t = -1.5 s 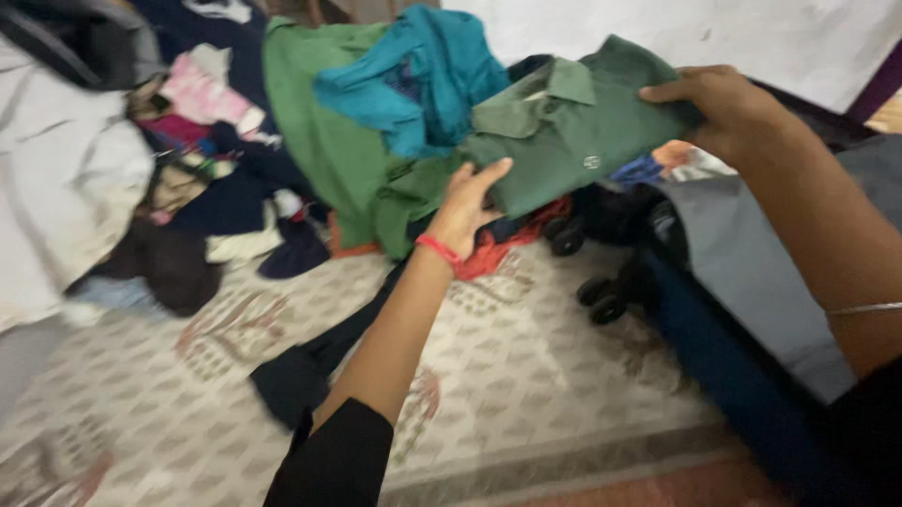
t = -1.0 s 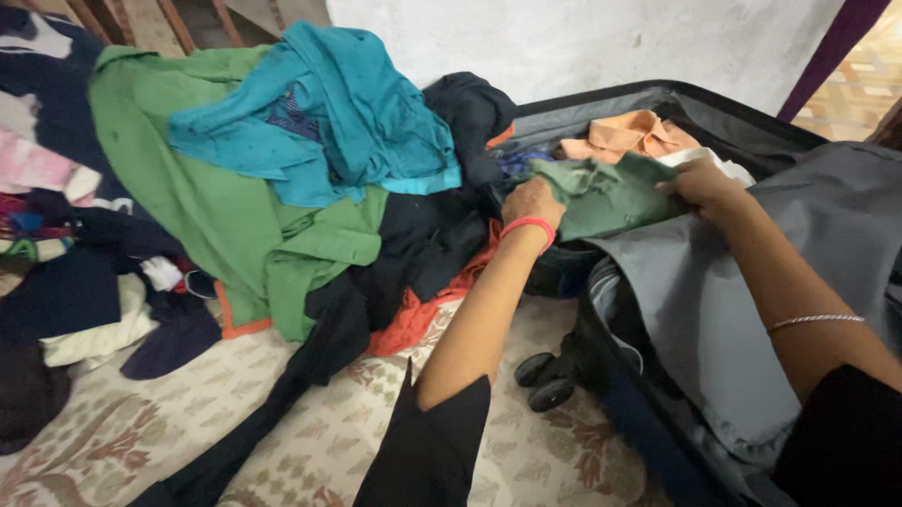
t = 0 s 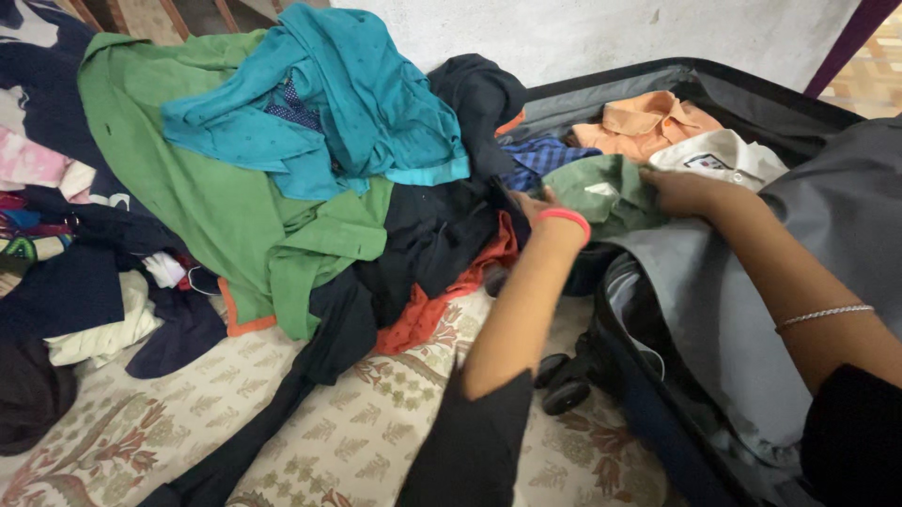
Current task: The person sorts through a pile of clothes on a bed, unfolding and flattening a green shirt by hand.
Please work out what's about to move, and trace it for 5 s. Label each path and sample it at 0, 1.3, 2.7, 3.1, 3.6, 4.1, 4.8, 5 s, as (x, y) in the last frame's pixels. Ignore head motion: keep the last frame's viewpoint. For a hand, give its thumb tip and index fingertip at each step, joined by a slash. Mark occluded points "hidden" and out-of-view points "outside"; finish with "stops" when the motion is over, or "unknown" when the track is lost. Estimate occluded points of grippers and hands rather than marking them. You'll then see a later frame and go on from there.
folded sage green polo shirt: (606, 197) (585, 202) stops
green button-up shirt: (218, 197) (218, 197) (198, 267) (203, 346) (199, 388) (159, 413) (228, 461) outside
teal shirt: (331, 110) (331, 110) (331, 110) (278, 263) (304, 249) outside stops
left hand: (579, 233)/(551, 192) (414, 361)/(381, 300) (187, 314)/(219, 288) (135, 436)/(151, 411) (99, 486)/(113, 452) (104, 471)/(130, 440) (186, 435)/(161, 397) (166, 441)/(124, 398)
right hand: (666, 201)/(637, 175) (396, 342)/(382, 302) (233, 395)/(236, 371) (190, 448)/(199, 406) (379, 349)/(376, 329) (245, 402)/(242, 365) (258, 403)/(243, 376) (136, 498)/(111, 456)

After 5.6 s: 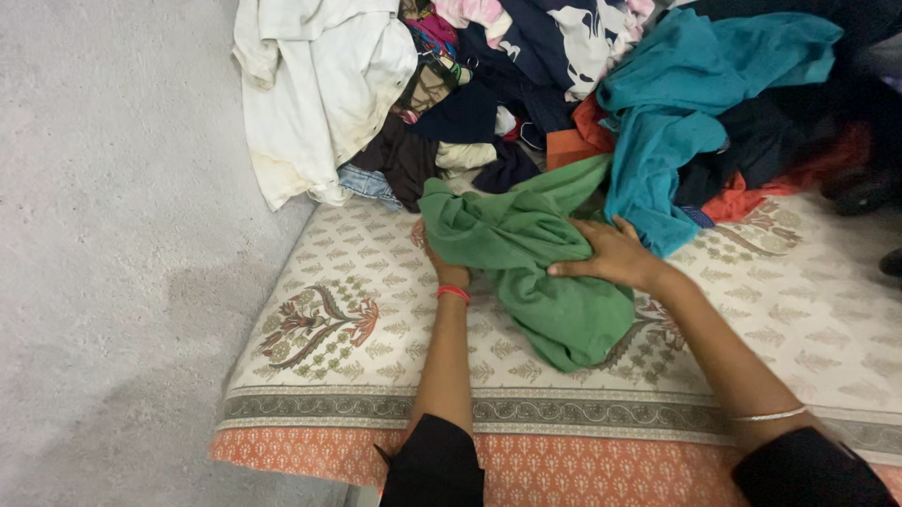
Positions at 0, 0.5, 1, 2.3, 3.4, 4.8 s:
green button-up shirt: (536, 261) (498, 271) (486, 275) (442, 290) (573, 209) (729, 271)
dark navy long-sleeved garment: (747, 152) (747, 152) (747, 152) (730, 158) (768, 136) (768, 136)
left hand: (459, 222)/(450, 215) (460, 235)/(459, 232) (460, 230)/(458, 227) (464, 243)/(457, 242) (536, 193)/(507, 181) (547, 258)/(529, 204)
right hand: (551, 271)/(567, 210) (518, 275)/(527, 238) (486, 211)/(479, 200) (585, 224)/(580, 185) (623, 227)/(615, 209) (586, 210)/(568, 215)

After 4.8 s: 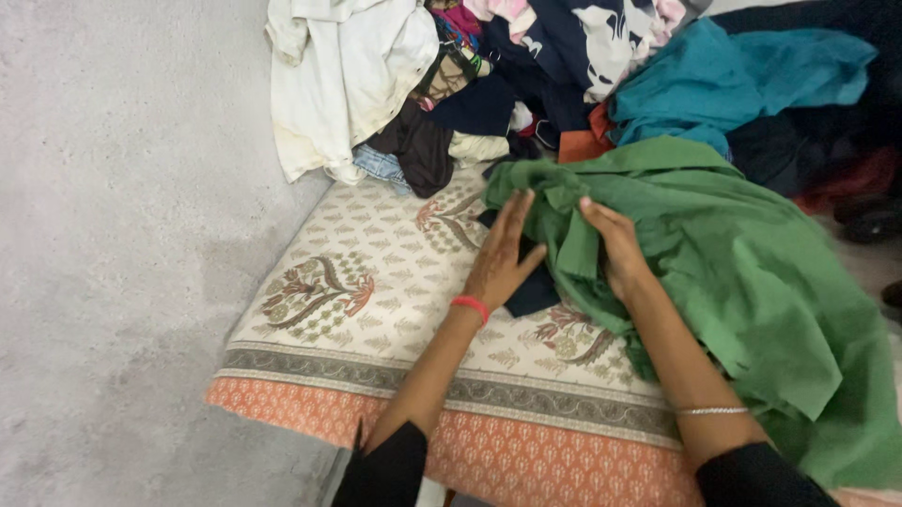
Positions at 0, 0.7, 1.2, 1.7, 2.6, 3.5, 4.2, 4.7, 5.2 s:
green button-up shirt: (719, 275) (702, 261) (709, 260) (693, 256) (688, 256) (676, 243) (674, 247) (668, 247) (658, 237)
left hand: (542, 247)/(528, 192) (567, 266)/(555, 252) (511, 225)/(504, 227) (539, 233)/(527, 231) (542, 227)/(546, 226) (540, 222)/(546, 220) (543, 224)/(552, 194) (532, 221)/(543, 208) (487, 209)/(491, 183)
right hand: (585, 203)/(568, 208) (585, 218)/(584, 193) (571, 230)/(570, 220) (571, 242)/(571, 225) (560, 225)/(563, 217) (552, 229)/(560, 213) (562, 222)/(563, 217) (558, 235)/(556, 224) (557, 231)/(560, 217)

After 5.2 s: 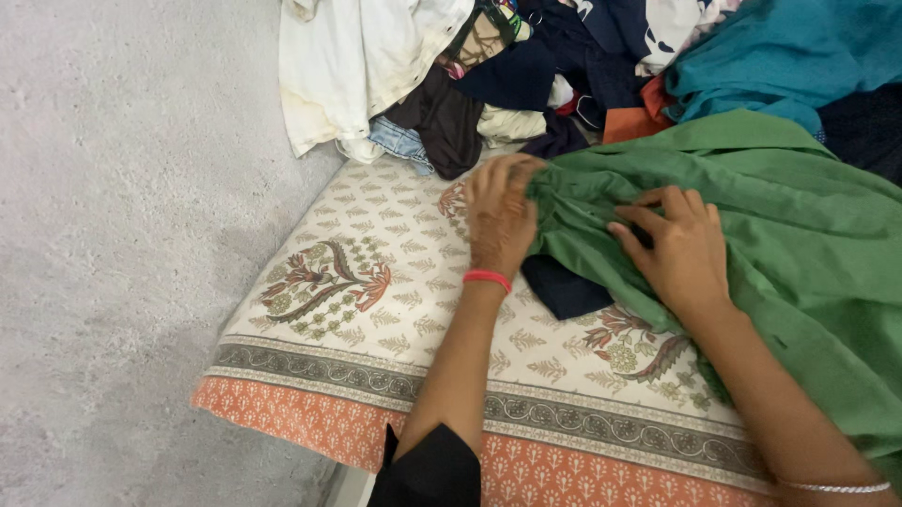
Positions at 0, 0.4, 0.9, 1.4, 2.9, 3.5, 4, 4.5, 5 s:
left hand: (532, 199)/(541, 170) (586, 220)/(584, 214) (593, 228)/(587, 223) (595, 219)/(590, 213) (550, 189)/(547, 162) (594, 213)/(603, 184) (602, 217)/(610, 178) (599, 210)/(601, 197) (523, 183)/(534, 172)
right hand: (617, 230)/(622, 214) (630, 206)/(638, 177) (600, 207)/(607, 198) (604, 214)/(605, 201) (609, 213)/(612, 193) (615, 215)/(620, 206) (617, 211)/(625, 201) (614, 215)/(616, 204) (616, 215)/(624, 189)

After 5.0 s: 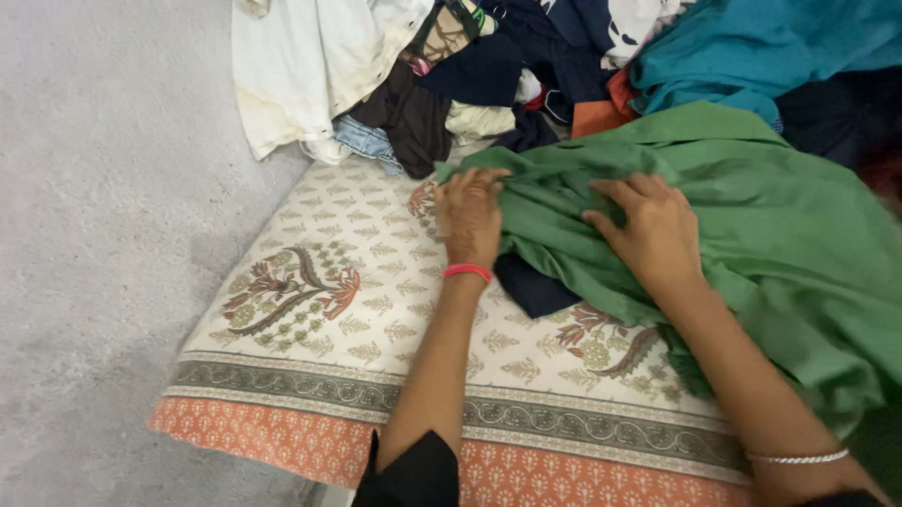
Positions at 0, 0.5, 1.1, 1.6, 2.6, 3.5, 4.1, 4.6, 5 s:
green button-up shirt: (719, 237) (723, 239) (693, 233) (692, 232) (691, 232) (690, 233) (699, 237) (698, 237) (723, 244)
left hand: (496, 185)/(506, 174) (479, 185)/(478, 170) (558, 221)/(567, 211) (562, 235)/(563, 223) (567, 214)/(546, 205) (566, 208)/(534, 194) (558, 210)/(572, 191) (567, 210)/(574, 200) (502, 188)/(519, 180)
right hand: (591, 216)/(597, 188) (639, 198)/(615, 173) (585, 192)/(585, 179) (582, 205)/(577, 185) (584, 216)/(584, 198) (580, 217)/(584, 195) (586, 215)/(593, 209) (592, 213)/(594, 196) (605, 213)/(612, 197)

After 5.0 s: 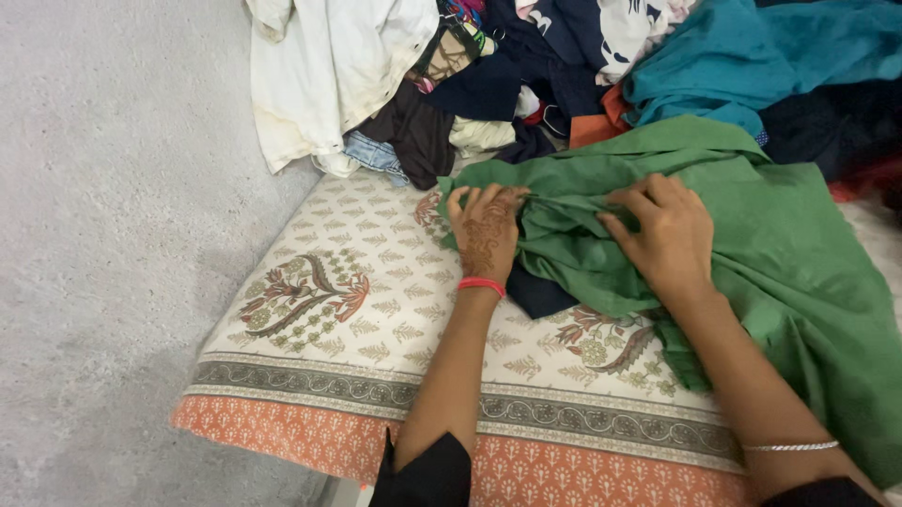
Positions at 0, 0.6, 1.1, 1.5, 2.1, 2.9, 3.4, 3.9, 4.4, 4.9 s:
green button-up shirt: (716, 246) (719, 252) (712, 262) (719, 253) (713, 254) (688, 247) (693, 252) (688, 249) stops
left hand: (506, 196)/(523, 189) (583, 228)/(568, 230) (593, 213)/(592, 200) (644, 229)/(637, 203) (642, 232)/(631, 218) (630, 213)/(626, 200) (625, 209)/(614, 203) (627, 208)/(612, 199) (629, 205)/(611, 195) (617, 214)/(634, 178)
right hand: (604, 219)/(611, 204) (632, 206)/(636, 195) (614, 202)/(621, 195) (656, 193)/(661, 190) (639, 203)/(645, 193) (646, 204)/(649, 193) (643, 210)/(647, 199) (644, 210)/(646, 198) (640, 214)/(647, 193) (641, 215)/(645, 211)

